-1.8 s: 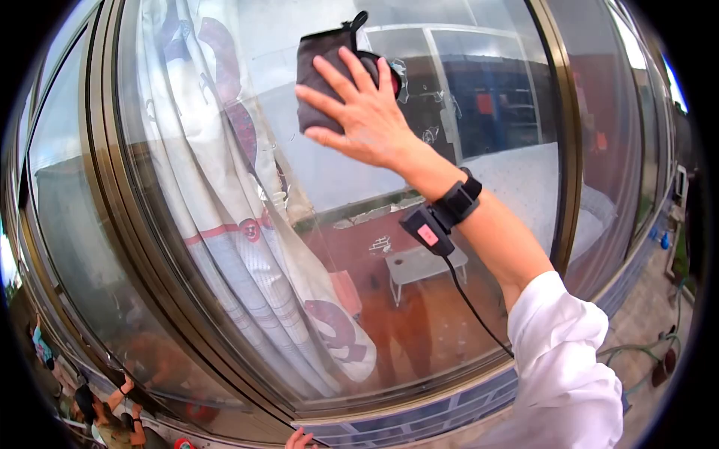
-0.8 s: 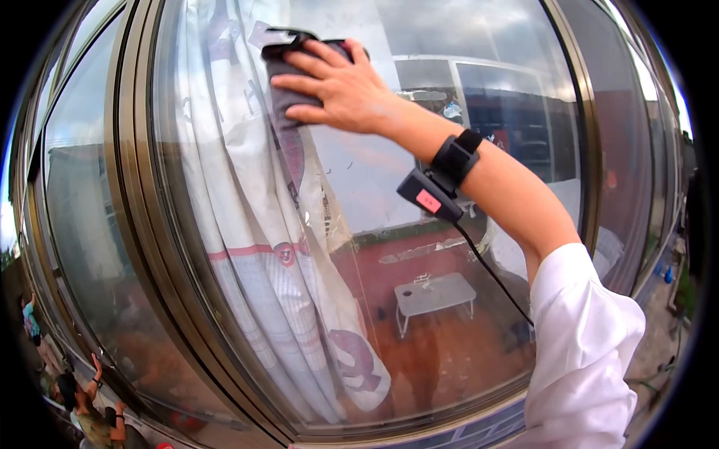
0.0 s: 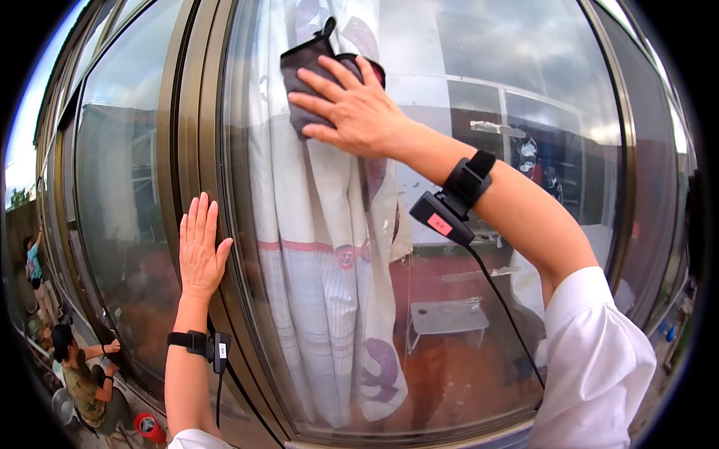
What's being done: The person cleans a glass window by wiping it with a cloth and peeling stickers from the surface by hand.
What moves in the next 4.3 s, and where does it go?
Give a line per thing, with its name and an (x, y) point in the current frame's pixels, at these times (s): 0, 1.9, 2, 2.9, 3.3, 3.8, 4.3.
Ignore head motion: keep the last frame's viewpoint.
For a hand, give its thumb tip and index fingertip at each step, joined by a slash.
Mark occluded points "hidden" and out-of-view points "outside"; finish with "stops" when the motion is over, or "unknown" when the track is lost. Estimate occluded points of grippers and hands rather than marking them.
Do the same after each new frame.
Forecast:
gray and pink cleaning cloth: (324, 84) hidden hidden hidden (341, 399) (317, 395) (385, 386)

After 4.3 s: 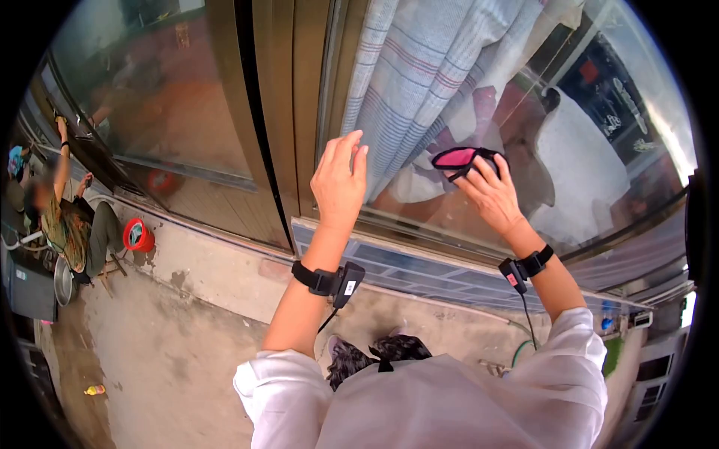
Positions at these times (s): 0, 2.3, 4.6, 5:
left hand: (365, 152)/(359, 139) (273, 282)/(258, 258) (483, 272)/(498, 236) (492, 258)/(530, 200)

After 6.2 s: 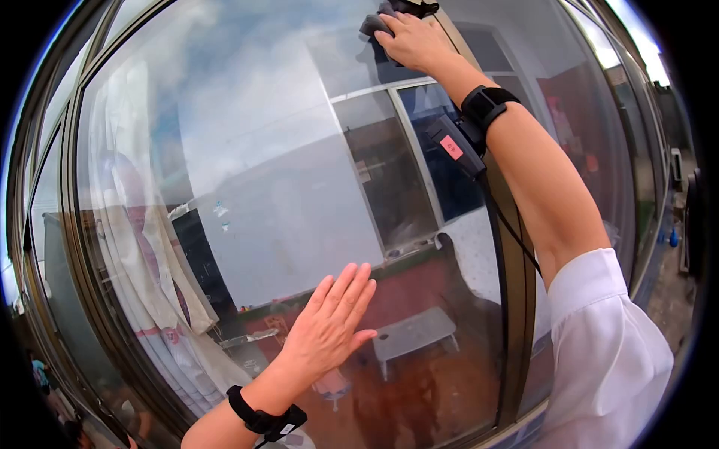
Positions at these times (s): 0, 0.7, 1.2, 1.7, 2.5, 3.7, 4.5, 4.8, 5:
gray and pink cleaning cloth: (395, 19) (346, 1) (217, 57) (356, 6) (299, 118) (239, 319) stops
left hand: (375, 333)/(371, 280) (361, 335)/(365, 284) (364, 335)/(366, 286) (364, 333)/(367, 285) (310, 401)/(320, 379) (261, 342)/(247, 306) unknown
right hand: (380, 34)/(384, 14) (326, 8)/outside (211, 72)/(206, 52) (346, 26)/(343, 7) (304, 162)/(291, 124) (238, 89)/(227, 80) (249, 86)/(231, 78) (244, 92)/(223, 86) (234, 97)/(216, 92)

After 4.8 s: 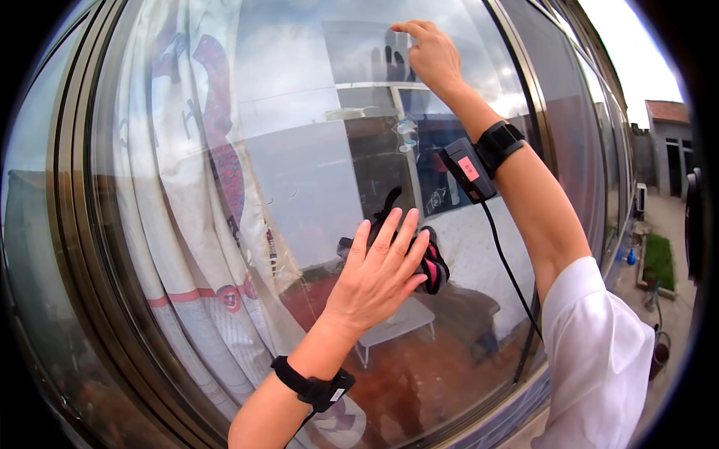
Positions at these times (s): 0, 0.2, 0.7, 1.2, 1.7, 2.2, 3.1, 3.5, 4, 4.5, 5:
right hand: (420, 44)/(396, 29) (416, 44)/(393, 30) (418, 44)/(392, 25) (421, 43)/(393, 30) (422, 57)/(416, 50) (406, 53)/(415, 46) (405, 52)/(414, 48) (404, 53)/(414, 49) (416, 58)/(413, 50) (405, 52)/(410, 49) (396, 28)/(402, 25)

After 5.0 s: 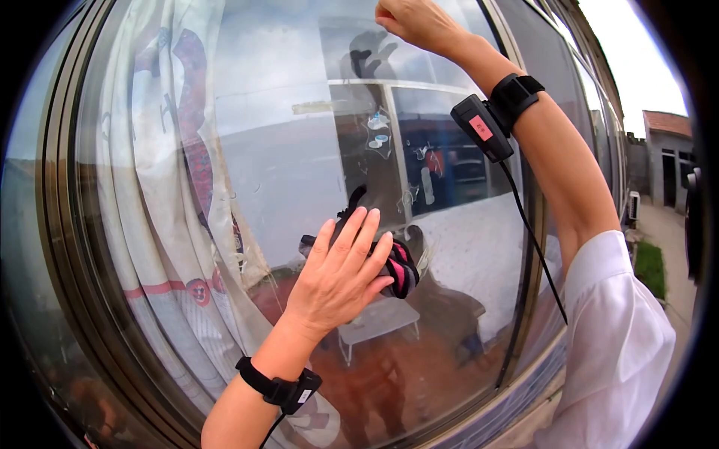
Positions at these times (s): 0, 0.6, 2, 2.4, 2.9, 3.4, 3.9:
right hand: (376, 21)/(384, 18) (385, 42)/(389, 38) (381, 45)/(389, 39) (378, 42)/(387, 38) (380, 44)/(388, 39) (381, 41)/(391, 36) (384, 42)/(384, 38)

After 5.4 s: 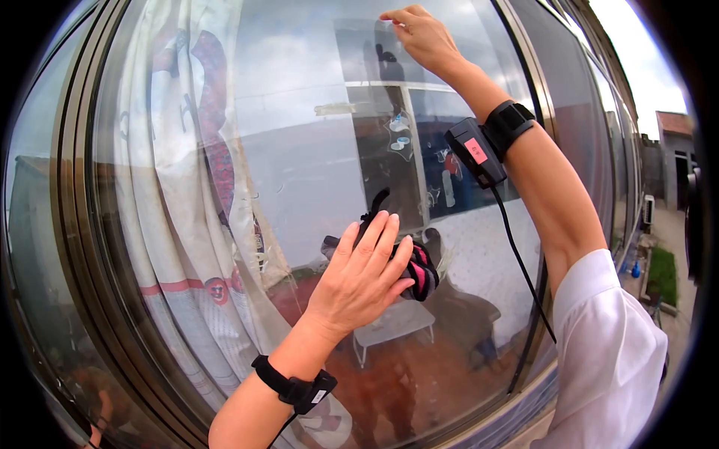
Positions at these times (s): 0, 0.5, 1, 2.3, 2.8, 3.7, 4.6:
gray and pink cleaning cloth: (388, 259) (387, 260) (385, 258) (388, 262) (387, 258) (223, 282) (219, 298)
left hand: (408, 280)/(408, 239) (408, 280)/(409, 239) (407, 281)/(405, 240) (409, 282)/(404, 241) (408, 281)/(406, 240) (235, 286)/(217, 247) (234, 306)/(218, 268)
right hand: (394, 24)/(389, 21) (385, 24)/(385, 21) (306, 32)/(315, 28) (311, 34)/(324, 35) (476, 189)/(477, 185) (315, 127)/(303, 97) (259, 72)/(255, 60)

